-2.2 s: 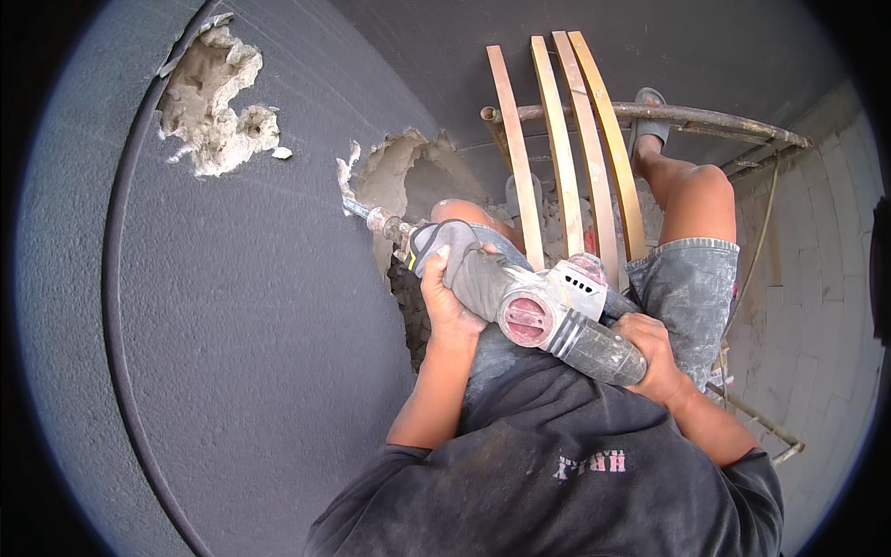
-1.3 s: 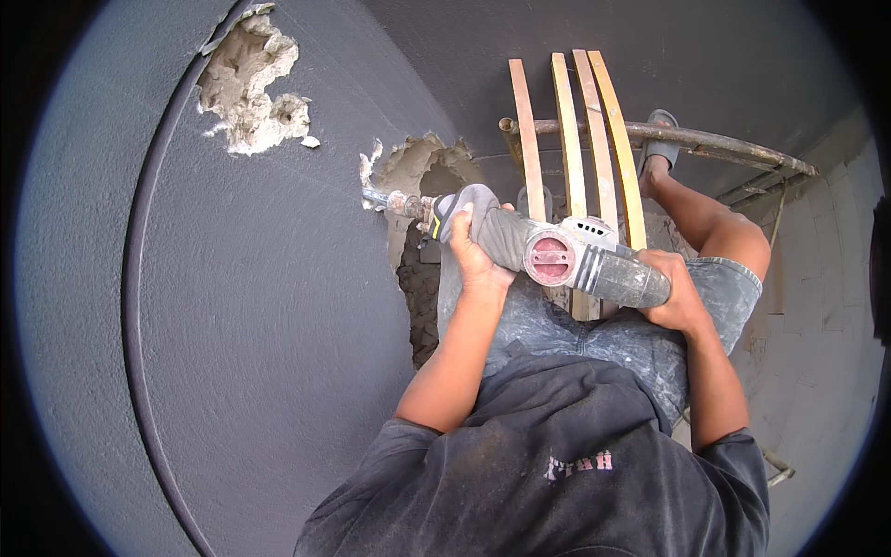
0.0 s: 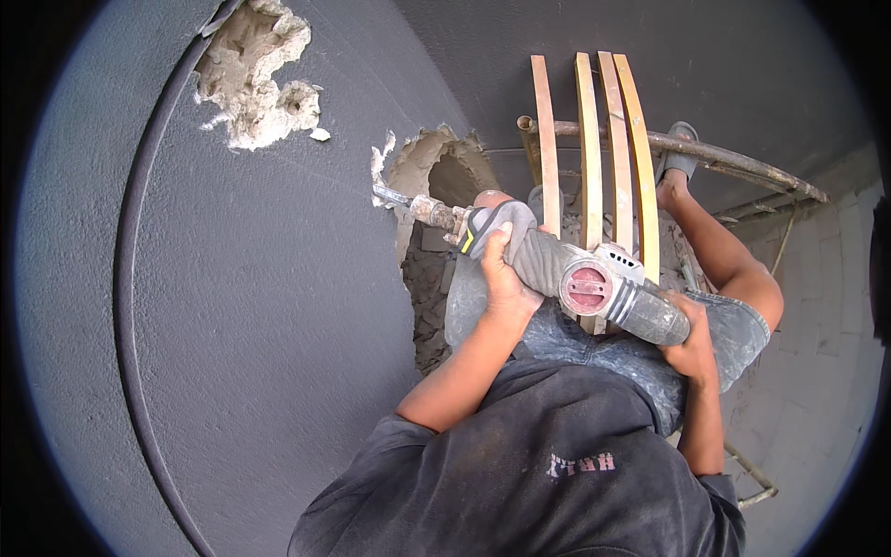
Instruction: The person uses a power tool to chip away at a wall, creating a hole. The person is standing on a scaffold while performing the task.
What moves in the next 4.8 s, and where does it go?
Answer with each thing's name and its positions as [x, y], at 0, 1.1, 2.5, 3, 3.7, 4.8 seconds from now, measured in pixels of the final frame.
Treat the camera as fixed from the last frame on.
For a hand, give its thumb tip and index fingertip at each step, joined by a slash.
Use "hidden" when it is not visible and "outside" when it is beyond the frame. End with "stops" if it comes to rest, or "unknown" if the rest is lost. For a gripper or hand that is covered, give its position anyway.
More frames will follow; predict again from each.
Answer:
gray rotary hammer with red dial and chisel bit: [579, 283] [601, 303] [536, 320] [551, 300] [553, 282] [556, 282]
left hand: [502, 227]/[532, 224] [540, 237]/[557, 236] [464, 228]/[490, 231] [486, 216]/[506, 217] [497, 199]/[513, 205] [486, 200]/[505, 204]
right hand: [658, 333]/[659, 305] [664, 366]/[682, 324] [597, 413]/[600, 375] [616, 391]/[628, 344] [614, 375]/[633, 334] [622, 390]/[636, 313]

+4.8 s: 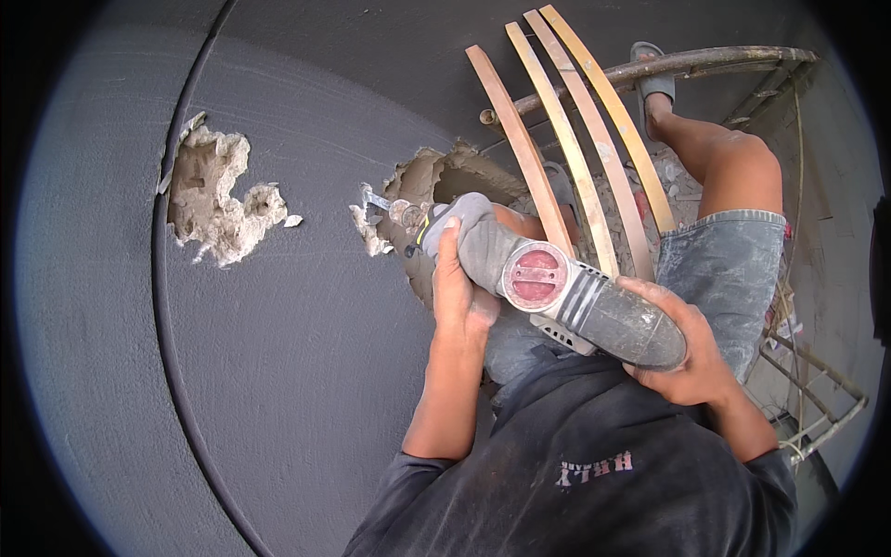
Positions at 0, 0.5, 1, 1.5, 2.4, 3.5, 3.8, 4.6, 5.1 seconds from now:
gray rotary hammer with red dial and chisel bit: [535, 278] [536, 316] [531, 328] [516, 317] [551, 271] [545, 159] [549, 151] [544, 153] [515, 167]
left hand: [447, 222]/[474, 214] [440, 245]/[477, 238] [435, 260]/[476, 255] [428, 252]/[466, 247] [466, 210]/[491, 204] [447, 139]/[472, 130] [460, 135]/[484, 129] [459, 131]/[482, 127] [435, 149]/[459, 144]
right hand: [636, 370]/[623, 286] [642, 406]/[626, 323] [633, 417]/[616, 338] [618, 405]/[602, 326] [647, 364]/[647, 287] [625, 178]/[607, 140] [619, 160]/[606, 128] [613, 161]/[600, 135] [568, 178]/[562, 153]

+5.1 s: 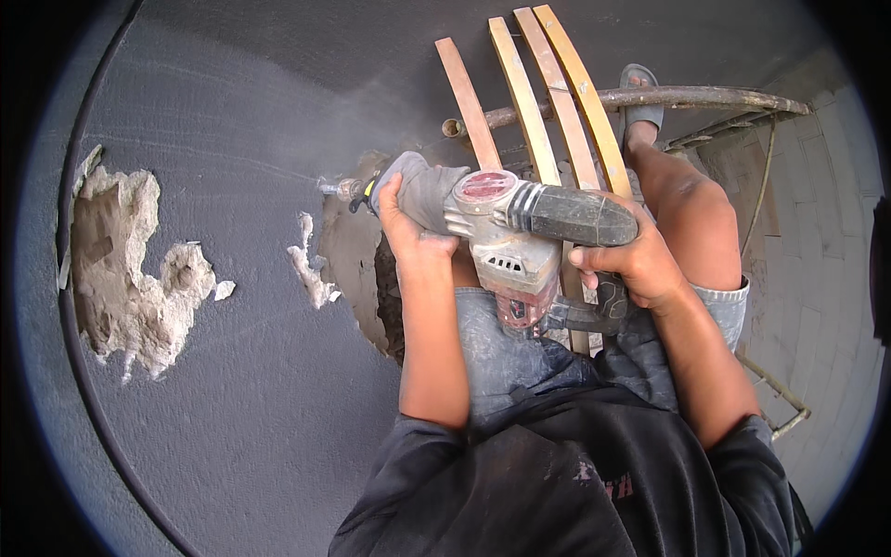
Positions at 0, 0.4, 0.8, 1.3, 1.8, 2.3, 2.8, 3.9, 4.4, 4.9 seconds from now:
gray rotary hammer with red dial and chisel bit: [498, 219] [483, 218] [526, 253] [556, 265] [527, 306] [516, 338] [549, 335] [511, 335] [505, 324] [523, 310]
left hand: [394, 177]/[421, 166] [386, 179]/[413, 166] [429, 207]/[458, 195] [441, 211]/[463, 198] [414, 258]/[437, 237] [408, 279]/[435, 254] [441, 270]/[471, 249] [403, 274]/[429, 251] [400, 264]/[425, 241] [415, 256]/[445, 237]
right hand: [573, 260]/[565, 219] [554, 254]/[548, 219] [610, 306]/[594, 257] [644, 329]/[629, 280] [614, 375]/[615, 315] [605, 418]/[603, 354] [626, 410]/[623, 349] [589, 413]/[596, 353] [584, 395]/[596, 337] [603, 382]/[598, 319]

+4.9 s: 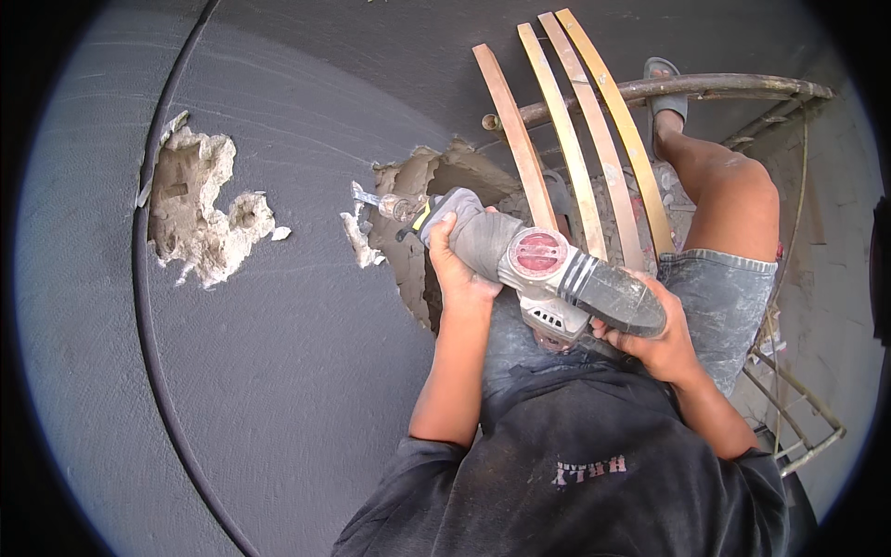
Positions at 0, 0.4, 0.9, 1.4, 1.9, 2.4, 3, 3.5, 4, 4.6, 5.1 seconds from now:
gray rotary hammer with red dial and chisel bit: [539, 266] [580, 271] [562, 299] [553, 263] [535, 271] [533, 266] [522, 254] [515, 254] [498, 222] [495, 189] [487, 101]
left hand: [446, 217]/[475, 206] [488, 208]/[517, 202] [459, 245]/[494, 227] [458, 207]/[482, 198] [446, 214]/[469, 206] [443, 204]/[466, 199] [432, 195]/[456, 187] [424, 190]/[445, 180] [406, 172]/[433, 159] [392, 146]/[423, 132] [370, 93]/[394, 70]
right hand: [614, 340]/[610, 277] [655, 350]/[650, 290] [648, 378]/[646, 313] [630, 345]/[628, 286] [607, 351]/[606, 290] [599, 346]/[601, 286] [600, 335]/[608, 268] [594, 311]/[597, 250] [585, 298]/[579, 236] [570, 231]/[562, 188] [512, 37]/[509, 45]

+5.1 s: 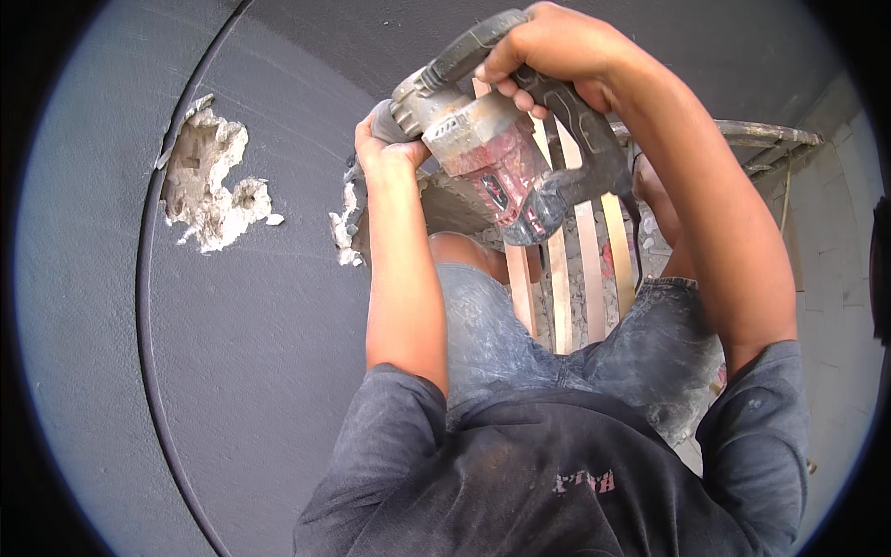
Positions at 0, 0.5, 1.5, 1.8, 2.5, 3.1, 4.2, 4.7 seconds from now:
gray rotary hammer with red dial and chisel bit: [471, 128] [464, 224] [458, 281] [422, 280] [411, 272] [444, 272] [429, 297] [426, 276]
left hand: [376, 108]/[399, 90] [400, 194]/[425, 182] [397, 241]/[425, 235] [373, 239]/[402, 232] [361, 236]/[382, 226] [390, 241]/[416, 233] [376, 265]/[397, 250] [379, 247]/[399, 236]
right hand: [489, 76]/[487, 82] [524, 277]/[527, 215] [519, 359]/[520, 293] [470, 359]/[469, 290] [438, 333]/[436, 276] [495, 334]/[491, 272] [469, 364]/[455, 309] [461, 341]/[453, 283]

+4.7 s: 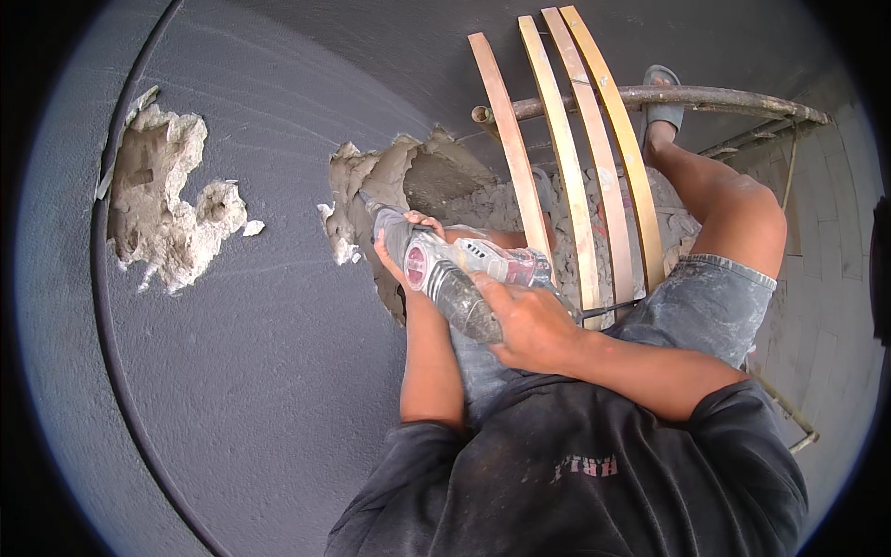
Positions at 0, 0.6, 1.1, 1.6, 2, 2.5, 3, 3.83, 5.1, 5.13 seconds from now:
gray rotary hammer with red dial and chisel bit: [440, 267] [446, 271] [426, 253] [425, 241] [438, 245] [474, 285] [506, 297] [537, 336] [455, 307] [456, 303]
left hand: [378, 235]/[400, 220] [379, 228]/[407, 213] [356, 213]/[383, 195] [368, 206]/[395, 192] [379, 205]/[407, 191] [413, 242]/[446, 229] [420, 246]/[453, 235] [439, 288]/[470, 266] [366, 251]/[398, 237] [366, 248]/[399, 234]
right hand: [492, 341]/[478, 278] [501, 353]/[493, 287] [463, 320]/[453, 260] [481, 314]/[484, 274] [487, 310]/[490, 284] [533, 382]/[530, 346] [583, 387]/[582, 354] [616, 403]/[614, 372] [528, 397]/[531, 369] [529, 391]/[532, 364]

